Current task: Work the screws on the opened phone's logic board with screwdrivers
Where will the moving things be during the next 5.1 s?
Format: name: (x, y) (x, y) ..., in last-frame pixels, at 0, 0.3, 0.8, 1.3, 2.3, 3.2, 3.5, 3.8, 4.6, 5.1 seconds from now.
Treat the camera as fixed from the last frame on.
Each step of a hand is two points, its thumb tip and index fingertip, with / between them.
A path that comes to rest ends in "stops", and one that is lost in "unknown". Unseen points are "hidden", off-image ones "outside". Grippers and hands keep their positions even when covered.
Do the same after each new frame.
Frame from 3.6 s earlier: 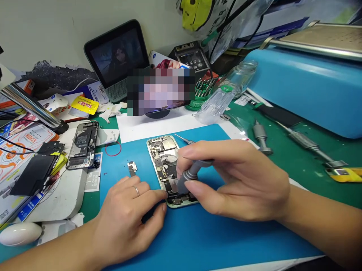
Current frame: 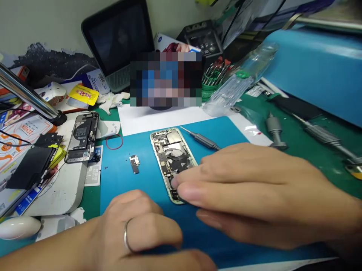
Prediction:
light gray precision screwdriver: hidden hidden hidden hidden hidden hidden hidden (198, 191) (254, 81) (242, 100)
left hand: (182, 257)/(198, 252) (160, 209)/(167, 225) (162, 211)/(165, 221) (164, 210)/(165, 222) (163, 213)/(170, 220) (165, 212)/(167, 225) (166, 209)/(171, 217) (166, 212)/(181, 207) (168, 216)/(187, 200) (168, 215)/(187, 199)
right hand: (192, 200)/(175, 205) (200, 206)/(177, 204) (194, 216)/(174, 202) (190, 215)/(172, 203) (200, 213)/(170, 204) (191, 207)/(185, 213) (189, 203)/(184, 205) (193, 190)/(177, 192) (218, 91)/(222, 72) (210, 103)/(220, 106)

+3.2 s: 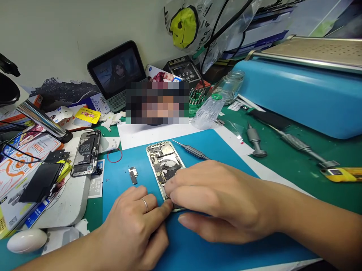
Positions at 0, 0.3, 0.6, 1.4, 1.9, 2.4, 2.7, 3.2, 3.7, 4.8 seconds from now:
light gray precision screwdriver: hidden hidden (183, 196) (209, 112) (210, 122) (208, 130) (208, 128) (201, 137) hidden (196, 158)
dark gray precision screwdriver: (193, 151) (193, 151) (193, 151) (193, 151) (193, 151) (193, 151) (193, 151) (193, 151) (193, 151) (207, 113)
left hand: (163, 220)/(165, 233) (162, 216)/(168, 224) (162, 220)/(176, 215) (165, 224)/(182, 209) (165, 223)/(182, 207) (164, 223)/(181, 209) (165, 223)/(181, 209) (166, 221)/(181, 208) (166, 223)/(182, 210) (166, 218)/(181, 206)
right hand: (179, 210)/(172, 214) (176, 206)/(172, 208) (180, 195)/(165, 196) (196, 114)/(196, 101) (194, 122)/(201, 124) (194, 129)/(203, 132) (195, 128)/(201, 130) (189, 138)/(193, 143) (180, 152)/(190, 151) (205, 110)/(210, 102)

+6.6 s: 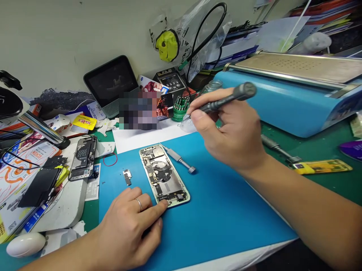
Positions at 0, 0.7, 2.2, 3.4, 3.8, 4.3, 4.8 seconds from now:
dark gray precision screwdriver: (218, 104) (179, 123) (184, 136) (172, 183) hidden hidden hidden
left hand: (160, 219)/(172, 205) (160, 219)/(172, 205) (161, 217)/(171, 205) (162, 218)/(171, 204) (161, 220)/(171, 209) (161, 219)/(168, 218) (161, 219)/(168, 215)
right hand: (193, 113)/(188, 111) (174, 131)/(171, 101) (172, 148)/(175, 114) (170, 188)/(159, 178) (171, 192)/(160, 187) (168, 198)/(159, 192) (170, 197)/(156, 191)

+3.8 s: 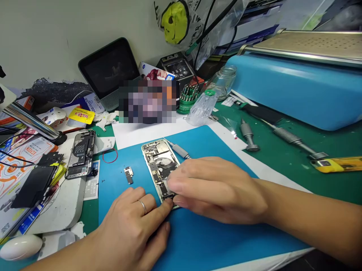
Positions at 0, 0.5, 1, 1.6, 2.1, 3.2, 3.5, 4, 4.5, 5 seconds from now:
dark gray precision screwdriver: hidden hidden hidden hidden hidden (178, 190) (178, 188) (178, 183) (179, 170) (178, 175)
left hand: (166, 223)/(176, 211) (165, 222)/(173, 221) (166, 222)/(173, 217) (166, 222)/(174, 220) (166, 221)/(179, 210) (166, 222)/(176, 206) (167, 223)/(177, 208) (167, 222)/(176, 205) (164, 219)/(181, 204) (167, 222)/(185, 202)
right hand: (179, 195)/(167, 191) (175, 202)/(165, 197) (178, 200)/(162, 194) (179, 200)/(163, 196) (184, 195)/(166, 192) (182, 187)/(163, 183) (180, 187)/(161, 182) (177, 187)/(160, 172) (176, 180)/(166, 151) (175, 187)/(162, 157)

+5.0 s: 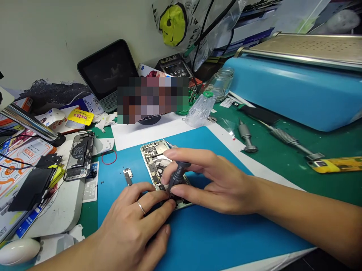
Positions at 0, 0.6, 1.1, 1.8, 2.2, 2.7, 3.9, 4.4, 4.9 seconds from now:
dark gray precision screwdriver: (177, 177) (196, 154) (179, 173) (165, 188) hidden hidden hidden (164, 185) (173, 173)
left hand: (167, 224)/(185, 204) (167, 223)/(183, 206) (167, 225)/(176, 212) (169, 225)/(175, 216) (170, 226)/(173, 224) (170, 226)/(173, 225) (169, 224)/(172, 228) (170, 226)/(174, 219) (168, 222)/(179, 210)
right hand: (175, 189)/(162, 159) (187, 160)/(192, 127) (175, 183)/(171, 154) (166, 197)/(151, 179) (168, 202)/(146, 198) (163, 200)/(144, 196) (165, 195)/(147, 191) (165, 192)/(148, 172) (169, 182)/(159, 150)

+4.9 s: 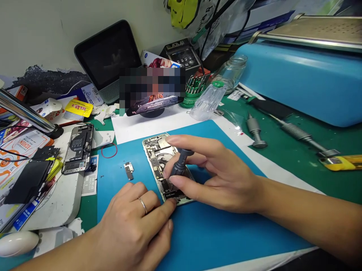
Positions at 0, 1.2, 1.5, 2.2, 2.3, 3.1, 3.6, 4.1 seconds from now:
light gray precision screwdriver: (187, 150) (187, 150) (187, 150) (187, 150) (187, 150) (187, 150) (187, 150) (185, 140)
dark gray precision screwdriver: (179, 167) (218, 172) (221, 237) (213, 160) (199, 128) (198, 126) (194, 141) (188, 137)
left hand: (169, 218)/(182, 205) (183, 239)/(186, 203) (183, 234)/(188, 214) (178, 229)/(188, 202) (175, 229)/(185, 204) (167, 220)/(175, 208) (168, 219)/(177, 198) (169, 220)/(178, 199)
right hand: (173, 177)/(165, 141) (184, 180)/(173, 162) (184, 205)/(175, 209) (200, 165)/(195, 171) (196, 137)/(200, 145) (194, 124)/(188, 126) (179, 141)/(187, 145) (182, 139)/(189, 144)

